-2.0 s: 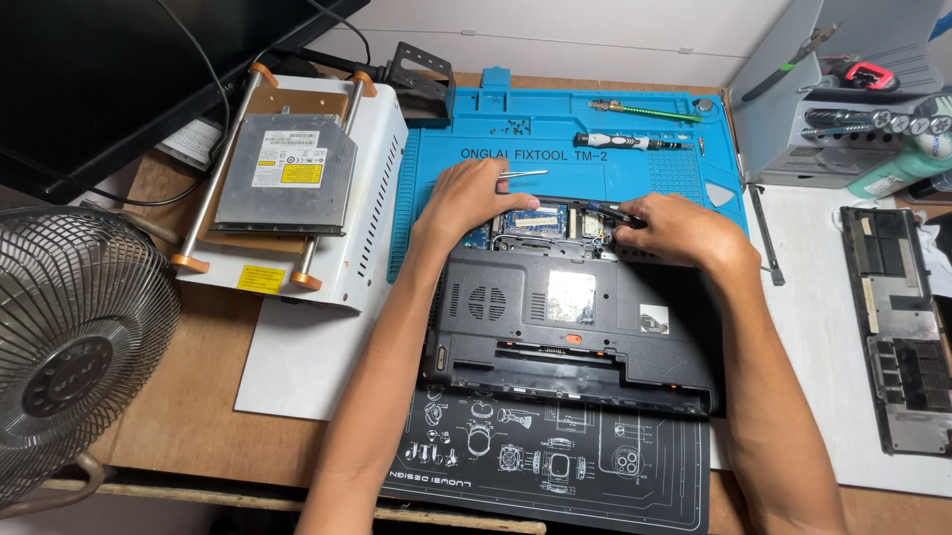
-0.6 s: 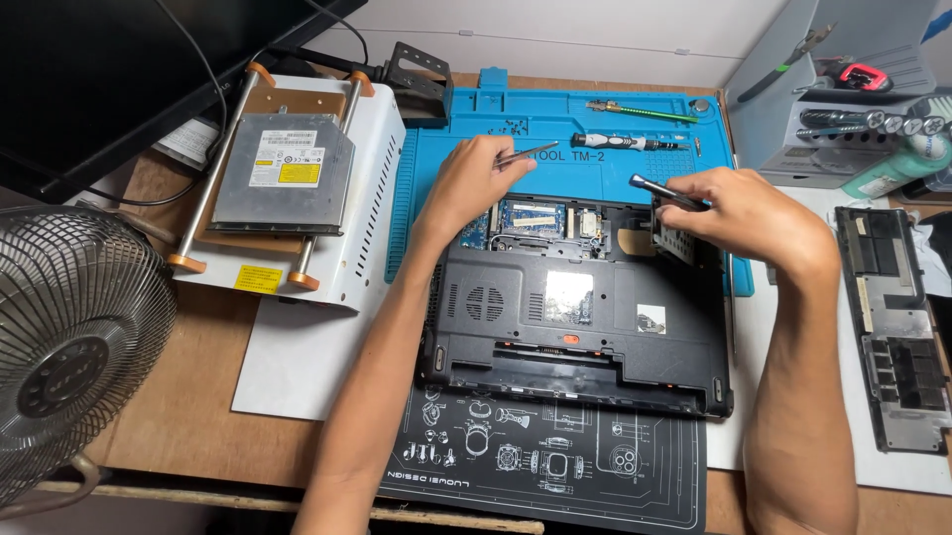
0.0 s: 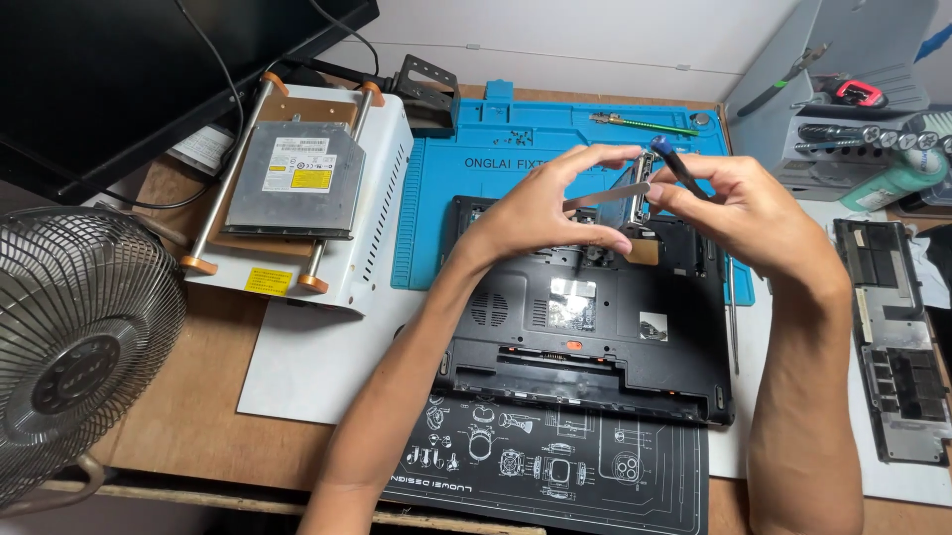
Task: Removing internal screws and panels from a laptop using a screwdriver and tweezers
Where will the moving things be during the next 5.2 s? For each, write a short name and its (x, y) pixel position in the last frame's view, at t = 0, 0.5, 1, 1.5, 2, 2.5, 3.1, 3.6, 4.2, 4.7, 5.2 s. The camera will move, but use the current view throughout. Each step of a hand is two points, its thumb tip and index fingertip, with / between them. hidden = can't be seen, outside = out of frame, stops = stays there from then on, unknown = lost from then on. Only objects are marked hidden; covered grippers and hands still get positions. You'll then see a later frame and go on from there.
metal tweezers: (583, 201) (568, 179) (548, 163) (549, 167) (565, 176) (572, 152) (548, 144) (552, 140) (537, 137) stops
black screwdriver with blue cap: (687, 177) (716, 157) (670, 184) (670, 181) (676, 183) (789, 211) (802, 237) (804, 235) (718, 159) (665, 174) (659, 173)
perforated metal drive caddy: (640, 190) (607, 169) (593, 161) (610, 157) (632, 165) (781, 206) (799, 242) (790, 244) (773, 252) stops
left hand: (629, 249)/(643, 154) (624, 205)/(621, 140) (611, 171)/(610, 115) (613, 177)/(616, 121) (623, 192)/(625, 137) (617, 149)/(629, 147) (576, 127)/(596, 133) (576, 123)/(601, 132) (560, 119)/(588, 121) (546, 120)/(571, 118) (543, 131)/(573, 120)
right hand: (650, 191)/(645, 208) (649, 169)/(653, 159) (601, 223)/(617, 158) (601, 207)/(625, 147) (608, 213)/(634, 175) (731, 206)/(732, 221) (745, 242)/(815, 244) (752, 232)/(814, 236) (704, 159)/(725, 188) (663, 188)/(674, 186) (656, 190)/(666, 187)

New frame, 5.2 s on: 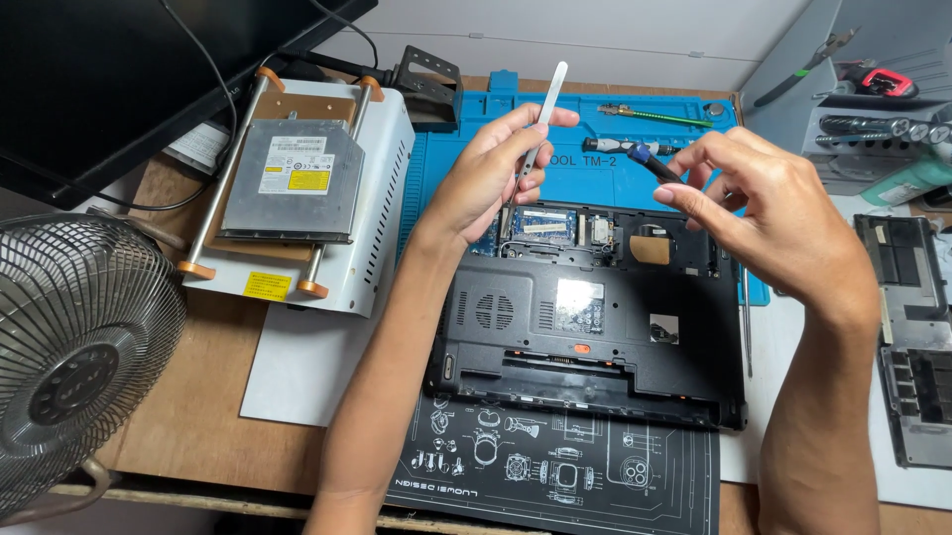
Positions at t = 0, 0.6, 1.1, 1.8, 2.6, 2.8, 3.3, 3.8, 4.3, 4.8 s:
metal tweezers: (537, 138) (534, 133) (531, 133) (515, 131) (509, 126) (512, 129) (498, 192) (505, 198) stops
black screwdriver with blue cap: (669, 174) (665, 176) (661, 178) (660, 173) (658, 178) (679, 198) (605, 238) (600, 243) stops
left hand: (546, 129)/(578, 118) (543, 132)/(574, 115) (540, 130)/(571, 115) (526, 124)/(555, 108) (521, 117)/(552, 102) (520, 137)/(536, 136) (510, 214)/(501, 193) (513, 216)/(505, 201) stops
right hand: (665, 192)/(676, 188) (658, 195)/(669, 188) (655, 196)/(666, 193) (653, 191)/(653, 170) (649, 197)/(657, 177) (663, 203)/(671, 199) (625, 253)/(587, 236) (615, 257)/(578, 236) (609, 253)/(580, 232) (600, 249)/(581, 240)

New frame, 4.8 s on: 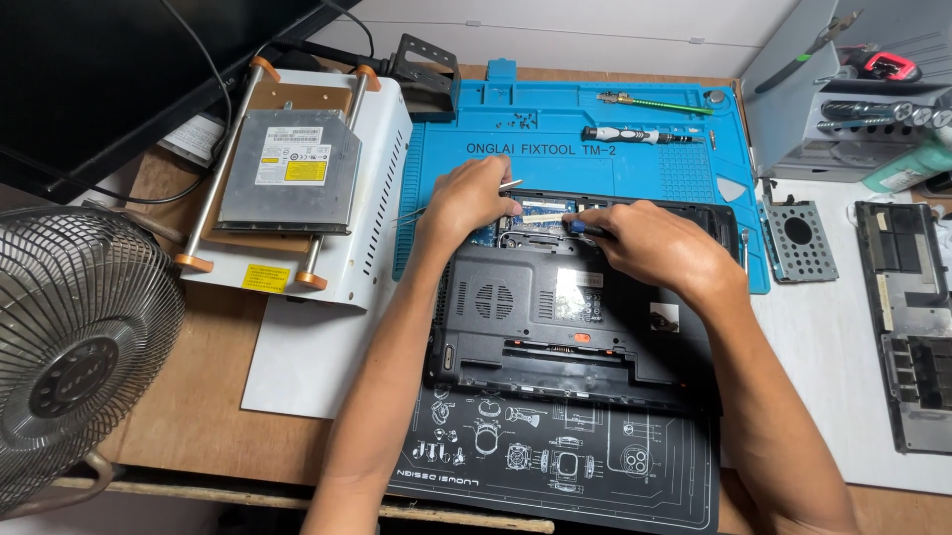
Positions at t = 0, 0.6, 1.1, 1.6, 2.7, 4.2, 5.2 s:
metal tweezers: (503, 187) (504, 188) (504, 186) (508, 183) (507, 177) (497, 158) (483, 153)
black screwdriver with blue cap: (597, 230) (596, 230) (600, 232) (603, 231) (603, 226) (657, 170) (658, 128)
blue RAM stick: (541, 217) (541, 217) (541, 217) (542, 216) (544, 212) (591, 173) (606, 140)
left hand: (514, 210)/(504, 190) (513, 211)/(505, 190) (514, 210)/(508, 188) (517, 211)/(514, 201) (519, 194)/(512, 201) (533, 156)/(519, 175) (501, 157)/(494, 172)
right hand: (598, 238)/(579, 228) (590, 236)/(581, 239) (588, 236)/(585, 248) (589, 238)/(583, 233) (588, 239)/(583, 226) (618, 192)/(626, 163) (636, 158)/(636, 135)

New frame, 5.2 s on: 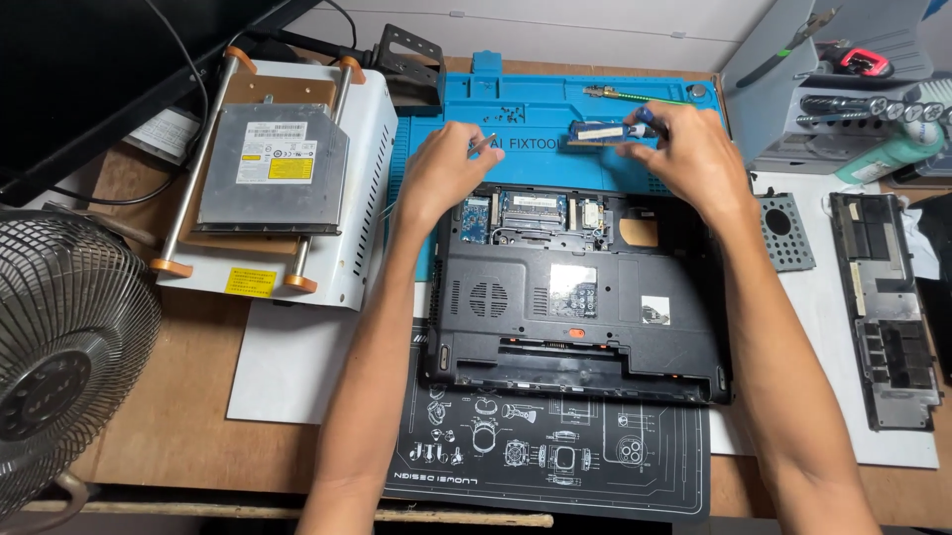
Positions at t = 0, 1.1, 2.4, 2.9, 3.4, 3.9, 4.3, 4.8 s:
metal tweezers: (476, 147) (488, 163) (491, 172) stops
black screwdriver with blue cap: (650, 122) (583, 116) (614, 235) (611, 239) (613, 240) (614, 240) (604, 233) (604, 237)
blue RAM stick: (599, 134) (533, 94) stops
left hand: (495, 151)/(487, 166) (509, 177)/(486, 178) (511, 198)/(493, 191) (505, 198)/(493, 190) stops
right hand: (629, 152)/(628, 129) (566, 123)/(561, 103) (598, 215)/(583, 201) (600, 218)/(582, 205) (599, 221)/(573, 207) (596, 221)/(567, 206) (589, 218)/(566, 204) (582, 219)/(565, 206)

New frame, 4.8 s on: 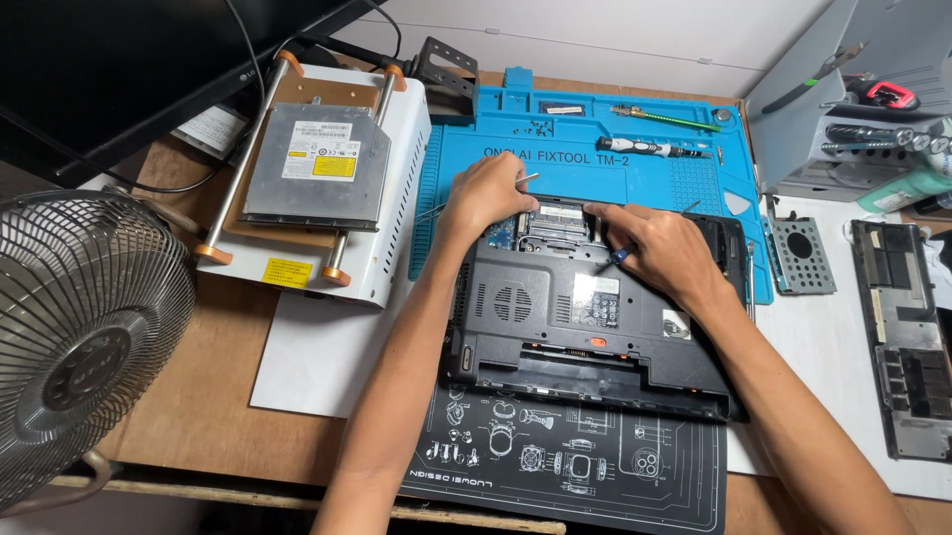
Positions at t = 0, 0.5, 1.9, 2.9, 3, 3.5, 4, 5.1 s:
right hand: (607, 231)/(590, 218) (611, 234)/(595, 223) (609, 232)/(592, 216) (604, 233)/(590, 225) (605, 233)/(592, 226) (608, 232)/(596, 226) (610, 231)/(599, 218) (604, 235)/(607, 233)

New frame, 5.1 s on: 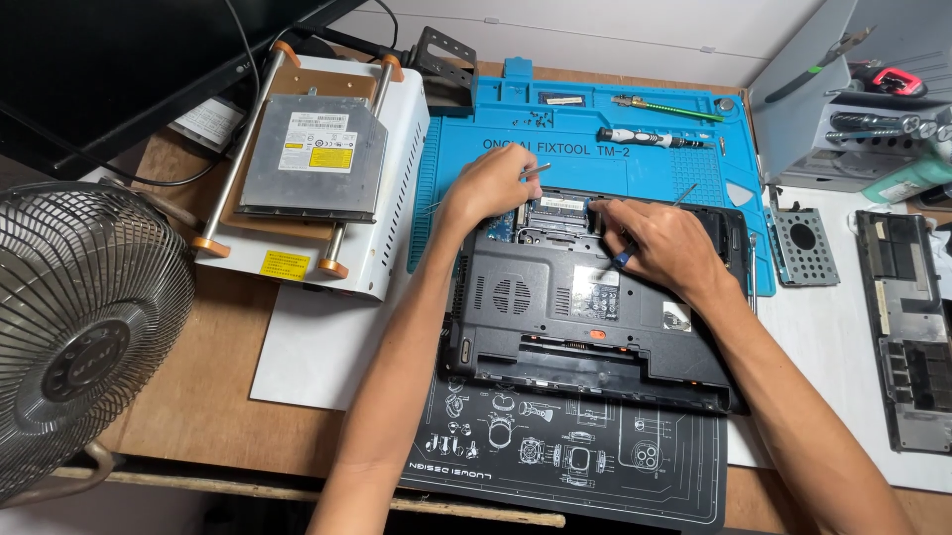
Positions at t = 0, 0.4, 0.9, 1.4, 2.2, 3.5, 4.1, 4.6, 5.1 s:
metal tweezers: (525, 174) (526, 175) (522, 172) (529, 161) (538, 165) (493, 147) stops
black screwdriver with blue cap: (629, 251) (630, 250) (630, 248) (633, 244) (639, 239) (612, 103) (631, 98) hidden hidden
dark RAM stick with white label: (562, 204) (563, 203) (561, 200) (571, 186) (581, 191) (571, 100) (561, 97) stops
left hand: (537, 192)/(532, 198) (536, 193)/(531, 200) (533, 191)/(528, 196) (547, 174)/(536, 184) (560, 177)/(553, 186) (505, 151)/(490, 153) (504, 152)/(491, 152) (495, 149)/(486, 148) (495, 147)/(488, 152)
right hand: (604, 226)/(608, 224) (605, 225)/(604, 224) (607, 224)/(594, 211) (616, 215)/(606, 187) (609, 213)/(610, 179) (592, 110)/(603, 94) (596, 89)/(607, 70) (857, 7)/(793, 22) (873, 57)/(828, 63)

